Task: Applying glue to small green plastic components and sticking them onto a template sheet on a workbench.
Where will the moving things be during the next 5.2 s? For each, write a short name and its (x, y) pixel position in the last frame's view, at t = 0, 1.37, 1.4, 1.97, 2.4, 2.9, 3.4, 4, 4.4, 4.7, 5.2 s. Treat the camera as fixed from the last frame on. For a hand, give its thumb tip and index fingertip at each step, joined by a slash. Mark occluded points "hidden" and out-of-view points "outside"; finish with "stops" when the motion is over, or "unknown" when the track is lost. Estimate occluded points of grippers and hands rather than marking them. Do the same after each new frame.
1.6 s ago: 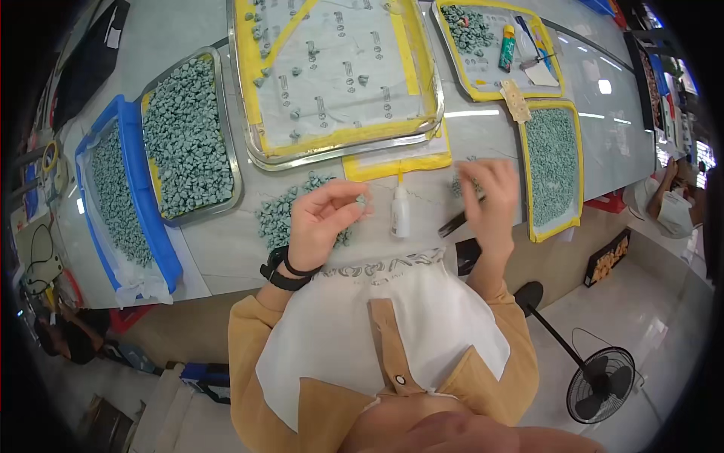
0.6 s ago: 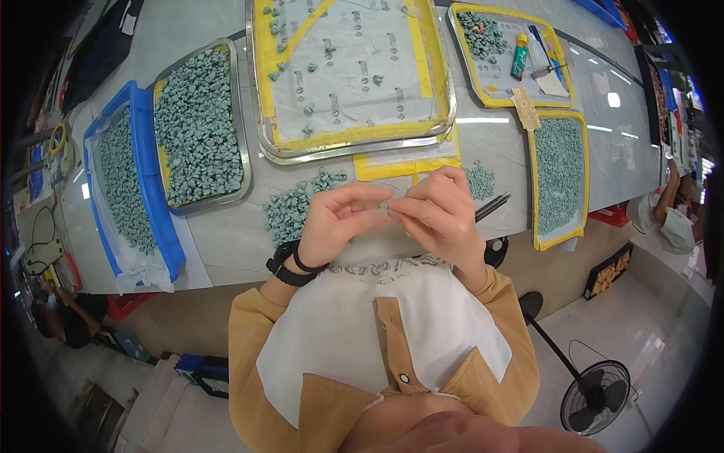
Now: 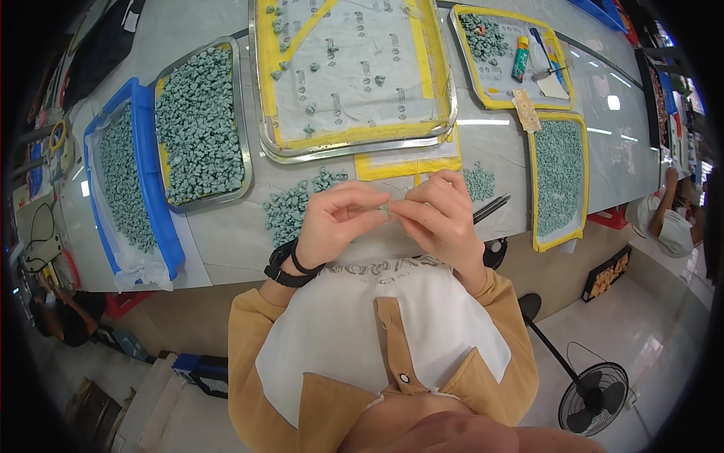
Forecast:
white glue bottle with yellow nozzle: (413, 214) (413, 214) (413, 214) (413, 214) (413, 214) (413, 214) (413, 214) (413, 214) (414, 223) (455, 235) (458, 250)
left hand: (376, 219)/(386, 196) (379, 229)/(389, 208) (380, 231)/(391, 210) (377, 229)/(386, 207) (373, 222)/(381, 204) (370, 211)/(380, 197) (368, 217)/(377, 202) (369, 226)/(383, 204) (371, 222)/(385, 211) (372, 213)/(384, 193) (376, 212)/(391, 192)
right hand: (398, 214)/(399, 206) (401, 225)/(400, 216) (402, 225)/(400, 218) (400, 224)/(401, 215) (397, 225)/(396, 214) (390, 210)/(392, 201) (388, 218)/(390, 209) (435, 215)/(443, 169) (410, 243)/(410, 202) (425, 254)/(431, 207) (441, 267)/(414, 223)

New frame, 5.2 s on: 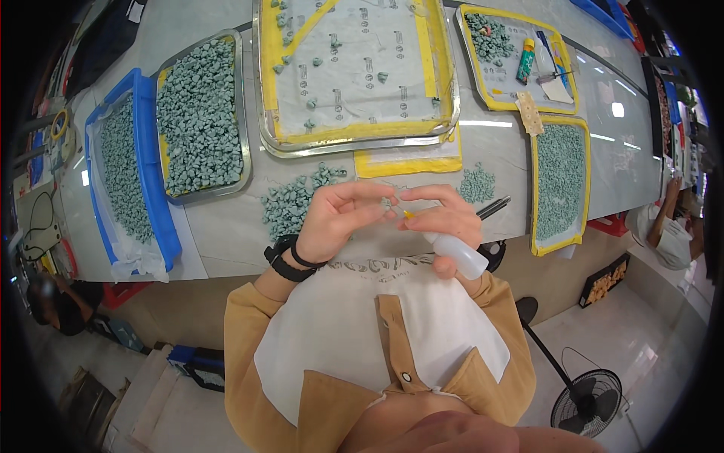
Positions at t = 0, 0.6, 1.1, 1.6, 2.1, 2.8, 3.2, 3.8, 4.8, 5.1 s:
white glue bottle with yellow nozzle: (455, 251) (447, 248) (438, 239) (396, 220) stops
small green plastic component: (387, 204) (385, 205) (374, 198) (369, 193) (372, 196) (399, 227) (396, 231) (390, 212) (385, 207) (387, 207)
left hand: (373, 210)/(389, 191) (373, 212)/(386, 191) (365, 206)/(377, 187) (357, 199)/(369, 180) (362, 203)/(374, 184) (386, 227)/(402, 202) (383, 242)/(397, 223) (379, 219)/(390, 200) (373, 215)/(384, 200) (373, 215)/(383, 199)
right hand: (436, 269)/(411, 222) (419, 251)/(402, 219) (410, 227)/(408, 205) (496, 168)/(495, 159) (486, 166)/(487, 162) (412, 209)/(411, 201) (400, 222)/(405, 210) (393, 220)/(400, 214) (398, 213)/(399, 205) (396, 215)/(397, 208)

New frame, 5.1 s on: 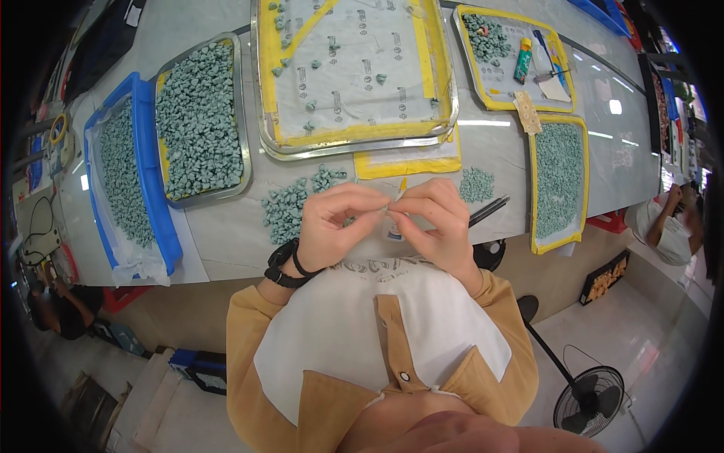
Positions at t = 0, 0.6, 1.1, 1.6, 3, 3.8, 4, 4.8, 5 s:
white glue bottle with yellow nozzle: (395, 223) (395, 223) (401, 219) (438, 239) (448, 249) (445, 248) (444, 248) (406, 221) (406, 221)
small green plastic component: (388, 207) (384, 122) (379, 58) stops
small green plastic component: hidden hidden hidden (379, 220) (384, 204) (382, 204) (382, 203) (375, 200) (375, 200)
left hand: (374, 215)/(385, 200) (352, 195)/(365, 169) (362, 208)/(366, 191) (374, 228)/(375, 218) (377, 218)/(385, 194) (375, 219)/(382, 193) (376, 220)/(383, 194) (368, 211)/(376, 188) (368, 210)/(377, 188)
right hand: (398, 216)/(399, 208) (396, 214)/(395, 199) (408, 240)/(397, 203) (396, 247)/(422, 220) (435, 259)/(410, 223) (429, 257)/(409, 223) (427, 252)/(409, 224) (479, 175)/(482, 170) (483, 172)/(485, 167)

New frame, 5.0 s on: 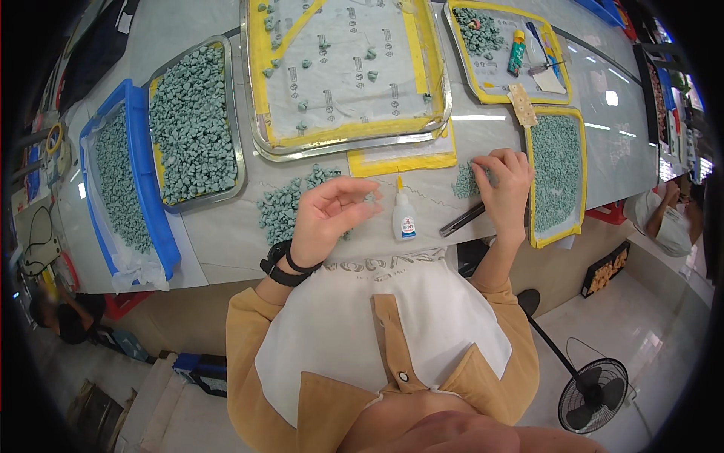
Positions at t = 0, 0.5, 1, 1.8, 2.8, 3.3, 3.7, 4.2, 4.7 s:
small green plastic component: (370, 198) (385, 222) (393, 231) (380, 200) (376, 199) (376, 199) hidden hidden hidden
left hand: (363, 209)/(371, 186) (379, 230)/(391, 206) (383, 243)/(396, 224) (372, 212)/(379, 191) (367, 211)/(373, 192) (365, 208)/(374, 195) (323, 143)/(315, 103) (349, 199)/(364, 187) (348, 199)/(359, 184)
right hand: (480, 167)/(481, 162) (443, 191)/(447, 185) (395, 218)/(401, 210) (388, 202)/(391, 201) (390, 208)/(389, 198) (387, 206)/(390, 200) (504, 386)/(495, 387) (526, 384)/(492, 377) (390, 252)/(392, 205)

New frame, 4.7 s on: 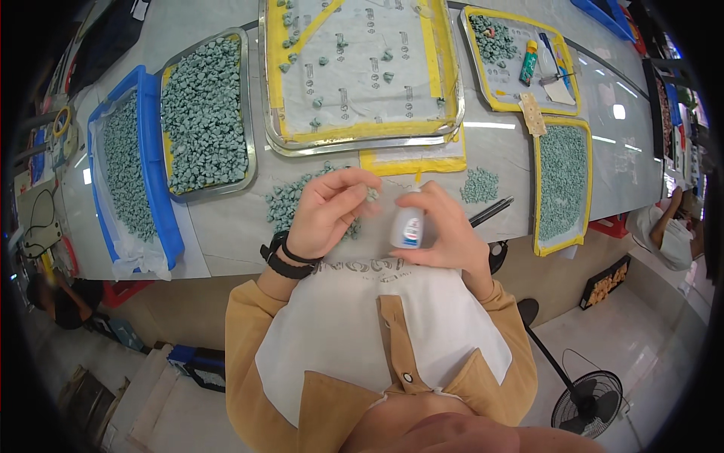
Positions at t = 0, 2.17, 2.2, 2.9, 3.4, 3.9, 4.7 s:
small green plastic component: (372, 195) (345, 180) (350, 179) (397, 214) (404, 224) (399, 213) (394, 207)
left hand: (357, 197)/(370, 182) (343, 190)/(343, 165) (345, 190)/(345, 165) (387, 224)/(401, 198) (394, 238)/(406, 217) (391, 225)/(404, 204) (386, 217)/(400, 199)
right hand: (396, 252)/(401, 205) (463, 184)/(459, 171) (481, 176)/(481, 166) (457, 194)/(463, 189) (418, 218)/(417, 209) (413, 221)/(414, 212) (413, 222)/(407, 212)

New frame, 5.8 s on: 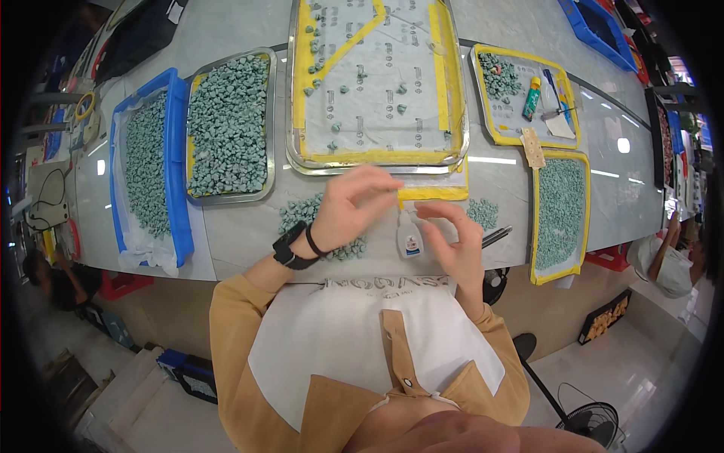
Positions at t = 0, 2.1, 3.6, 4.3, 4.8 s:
white glue bottle with yellow nozzle: (408, 236) hidden (478, 254) (451, 244) (446, 242)
small green plastic component: hidden hidden (397, 195) (373, 201) (377, 206)
left hand: (388, 201)/(397, 183) (380, 192)/(380, 169) (385, 204)/(396, 186) (367, 209)/(376, 192) (370, 214)/(380, 195)
right hand: (423, 229)/(428, 203) (439, 211)/(457, 195) (473, 268)/(445, 208) (424, 254)/(418, 208) (417, 256)/(410, 211)

